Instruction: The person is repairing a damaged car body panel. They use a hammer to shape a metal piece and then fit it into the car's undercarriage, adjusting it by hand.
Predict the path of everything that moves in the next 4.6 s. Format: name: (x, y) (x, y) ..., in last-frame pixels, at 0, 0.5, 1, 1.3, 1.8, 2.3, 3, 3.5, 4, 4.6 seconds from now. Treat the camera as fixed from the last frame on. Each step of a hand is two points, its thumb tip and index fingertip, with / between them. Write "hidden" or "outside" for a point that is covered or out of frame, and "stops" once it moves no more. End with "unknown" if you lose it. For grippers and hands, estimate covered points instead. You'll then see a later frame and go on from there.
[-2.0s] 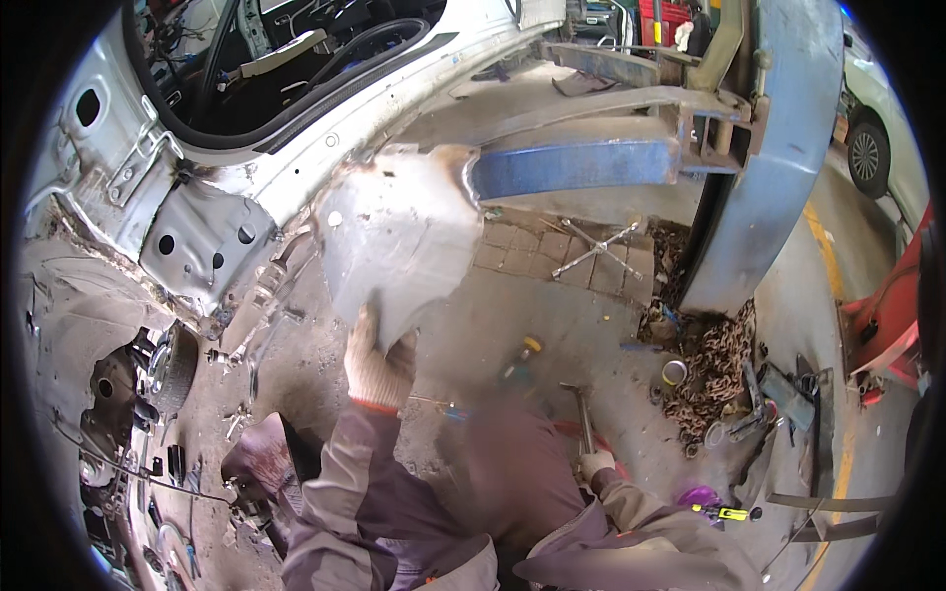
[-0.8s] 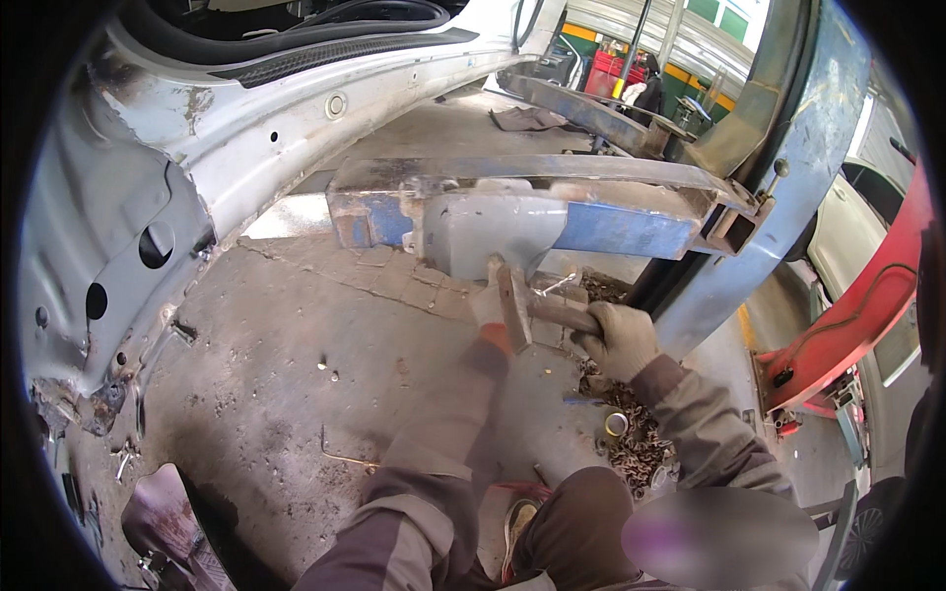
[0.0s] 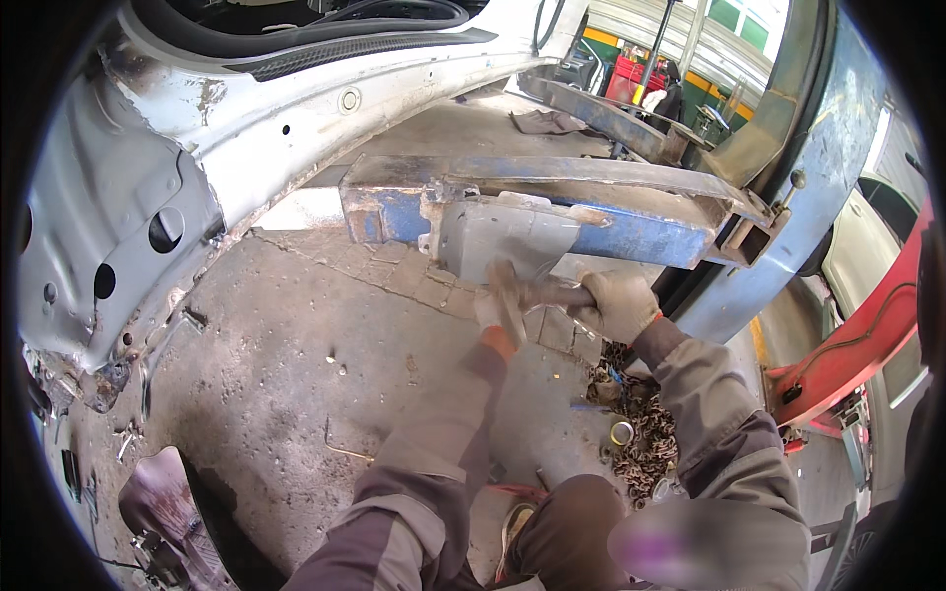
curved sheet-metal patch panel: (506, 236) (519, 242) (491, 224) (497, 226) (497, 232) (499, 239) (488, 233) (459, 294) (399, 514) (123, 333)
hammer with dark handle: (541, 295) (540, 274) (516, 284) (495, 270) (551, 256) (508, 271) (500, 258) (564, 472) hidden hidden
left hand: (502, 265)/(512, 267) (515, 278)/(509, 268) (490, 262)/(486, 252) (490, 262)/(490, 255) (504, 272)/(501, 265) (492, 273)/(504, 269) (487, 273)/(491, 276) (415, 351)/(411, 334) outside/(332, 558) unknown
right hand: (571, 301)/(591, 284) (575, 299)/(591, 281) (557, 290)/(579, 274) (551, 283)/(564, 263) (579, 284)/(603, 268) (553, 289)/(575, 272) (543, 288)/(567, 276) (567, 497)/(577, 500) (538, 526)/(569, 510) (226, 314)/(222, 328)

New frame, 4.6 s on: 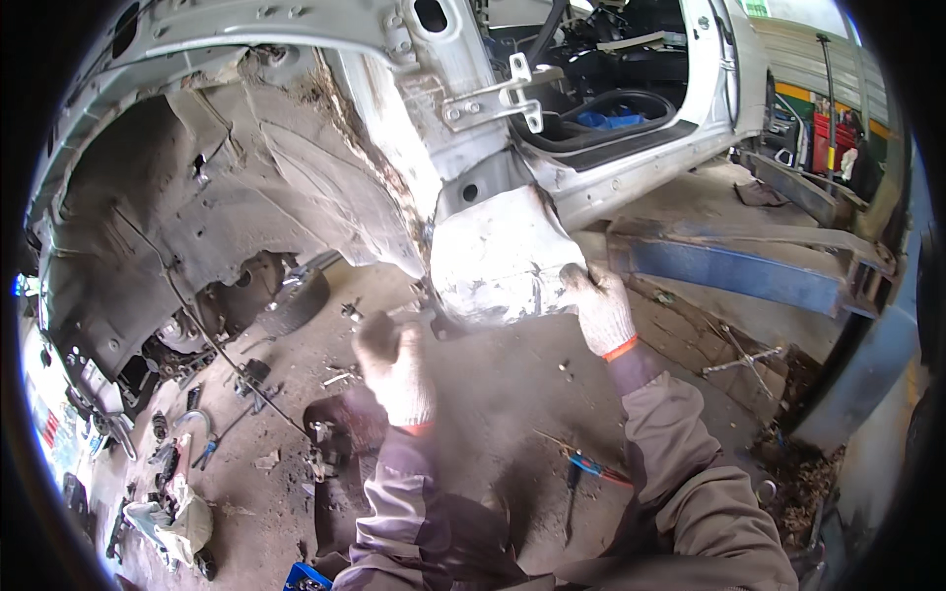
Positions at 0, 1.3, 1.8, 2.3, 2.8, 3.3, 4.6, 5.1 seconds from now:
curved sheet-metal patch panel: (500, 259) (494, 221) (504, 225) (491, 211) (495, 216) (497, 217) (478, 206) (483, 206)
left hand: (405, 328)/(382, 314) (482, 296)/(429, 284) (448, 288)/(427, 280) (440, 287)/(434, 281) (448, 292)/(427, 283) (456, 293)/(428, 282) (469, 259)/(416, 245) (459, 258)/(410, 242)
right hand: (565, 264)/(555, 273) (537, 253)/(566, 239) (547, 255)/(572, 242) (538, 249)/(558, 239) (540, 247)/(552, 239) (541, 249)/(557, 244) (571, 231)/(560, 230) (553, 237)/(549, 230)

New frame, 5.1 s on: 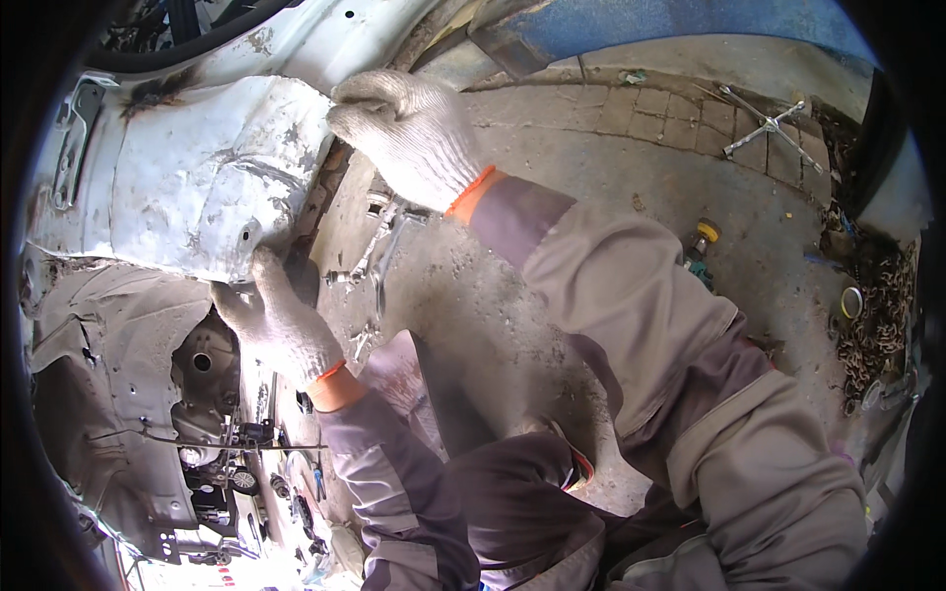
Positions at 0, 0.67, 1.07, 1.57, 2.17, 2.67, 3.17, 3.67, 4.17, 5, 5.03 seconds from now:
curved sheet-metal patch panel: (217, 177) (228, 214) (212, 230) (225, 227) (266, 179) (248, 170) (246, 169) (245, 166) (241, 169) stops
left hand: (253, 254)/(215, 272) (208, 325)/(244, 274) (230, 363)/(237, 309) (255, 341)/(237, 322) (293, 270)/(251, 286) (268, 281)/(232, 283) (312, 246)/(226, 276) (309, 243)/(228, 274) (313, 253)/(234, 271) (314, 264)/(234, 270) (314, 264)/(234, 271)
right hand: (334, 119)/(337, 110) (320, 112)/(320, 98) (270, 162)/(318, 170) (298, 172)/(325, 174) (349, 150)/(358, 137) (345, 153)/(353, 137) (341, 162)/(352, 143) (329, 160)/(337, 158) (319, 204)/(341, 180) (322, 178)/(346, 176) (321, 175)/(348, 176)

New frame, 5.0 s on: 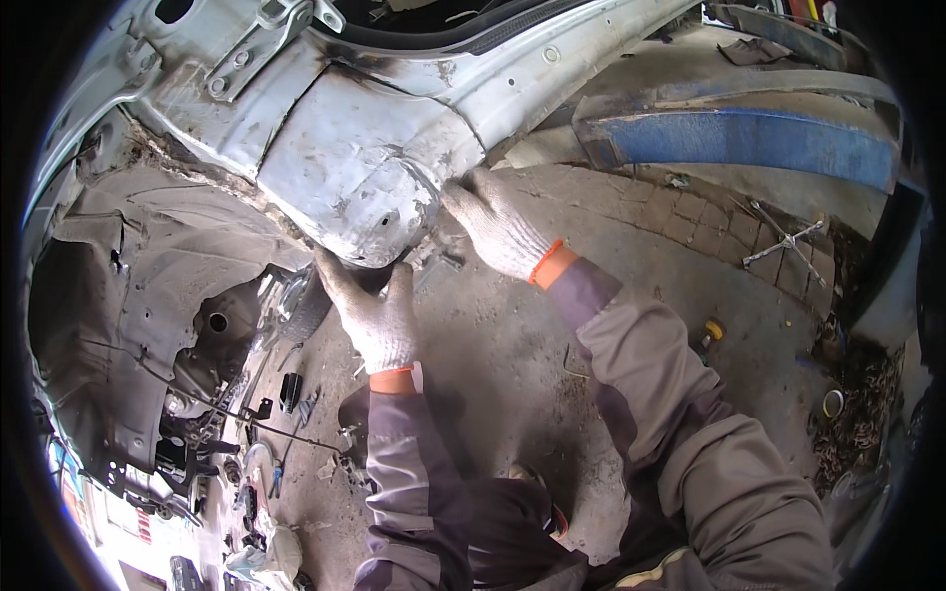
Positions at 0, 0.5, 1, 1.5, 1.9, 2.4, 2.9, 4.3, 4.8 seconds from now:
curved sheet-metal patch panel: (365, 163) (369, 162) (368, 161) (392, 158) (396, 157) (392, 159) (380, 160) (362, 165) (346, 172)
left hand: (401, 267)/(321, 245) (402, 269)/(323, 246) (399, 273)/(322, 247) (363, 265)/(333, 245) (361, 260)/(355, 254) (353, 257)/(358, 253) (344, 265)/(359, 257) (385, 268)/(353, 263) (374, 262)/(354, 269)
right hand: (444, 196)/(458, 205) (448, 180)/(454, 191) (423, 210)/(447, 201) (454, 183)/(459, 191) (453, 182)/(461, 188) (450, 181)/(460, 191) (442, 185)/(447, 192) (438, 201)/(445, 197) (418, 214)/(430, 213)

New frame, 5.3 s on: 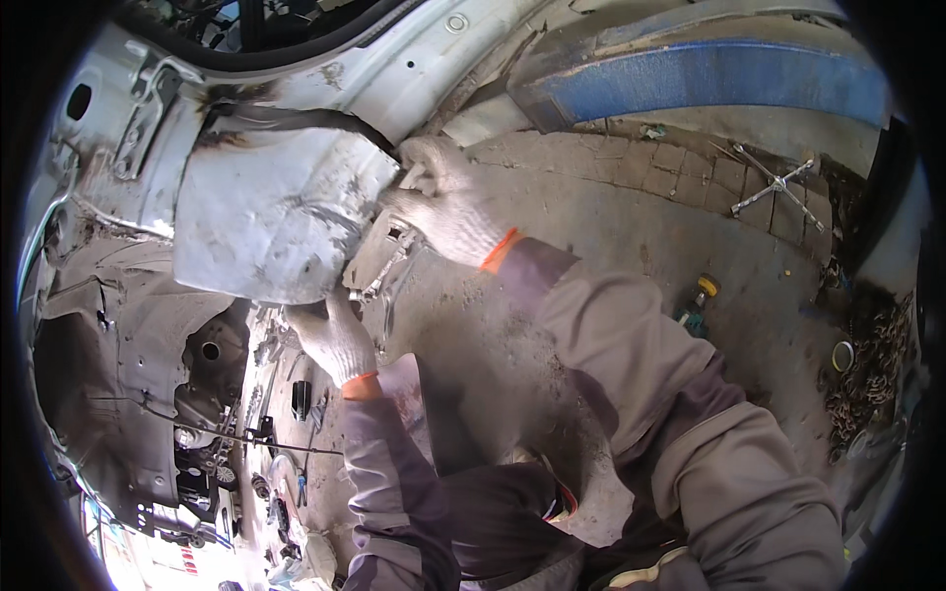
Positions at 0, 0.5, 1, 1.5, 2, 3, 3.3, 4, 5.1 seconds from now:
curved sheet-metal patch panel: (276, 211) (361, 243) (610, 343) (652, 247) (662, 169) (620, 78) (649, 97) (702, 113) (704, 121)
hammer with long square head: hidden hidden hidden hidden hidden hidden hidden (841, 259) (786, 144)
left hand: (335, 280)/(299, 288) (363, 363)/(375, 346) (475, 438)/(388, 347) (557, 259)/(552, 278) (607, 202)/(610, 204) (619, 123)/(621, 124) (661, 180)/(634, 145) (692, 143)/(684, 155) (702, 155)/(693, 165)
right hand: (389, 193)/(402, 157) (512, 242)/(454, 225) (733, 349)/(693, 313) (855, 243)/(768, 258) (774, 379)/(771, 382) (764, 468)/(771, 475) (727, 452)/(737, 452) (795, 267)/(803, 255) (785, 181)/(784, 177)

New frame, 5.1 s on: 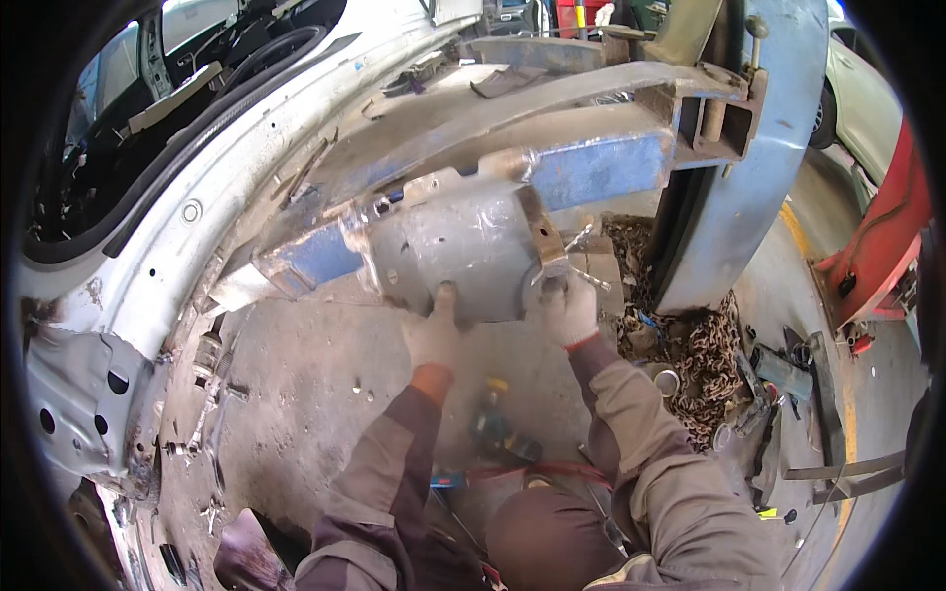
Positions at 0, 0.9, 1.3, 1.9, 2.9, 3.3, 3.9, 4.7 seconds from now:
curved sheet-metal patch panel: (451, 248) (462, 242) (460, 239) (461, 243) (464, 242) (465, 230) (466, 222) (458, 223)
hammer with long square head: (544, 244) (575, 296) (540, 305) (583, 261) (541, 237) (582, 257) (572, 247) (605, 275)
left hand: (449, 285)/(445, 293) (457, 283)/(451, 296) (454, 285)/(448, 295) (452, 285)/(450, 291) (448, 274)/(447, 279) (437, 264)/(441, 271) (439, 250)/(415, 256) (432, 248)/(427, 254)
right hand: (544, 282)/(545, 276) (556, 302)/(558, 292) (540, 299)/(546, 292) (557, 290)/(561, 287) (557, 286)/(556, 281) (572, 294)/(571, 300) (558, 292)/(559, 292) (567, 292)/(578, 277)

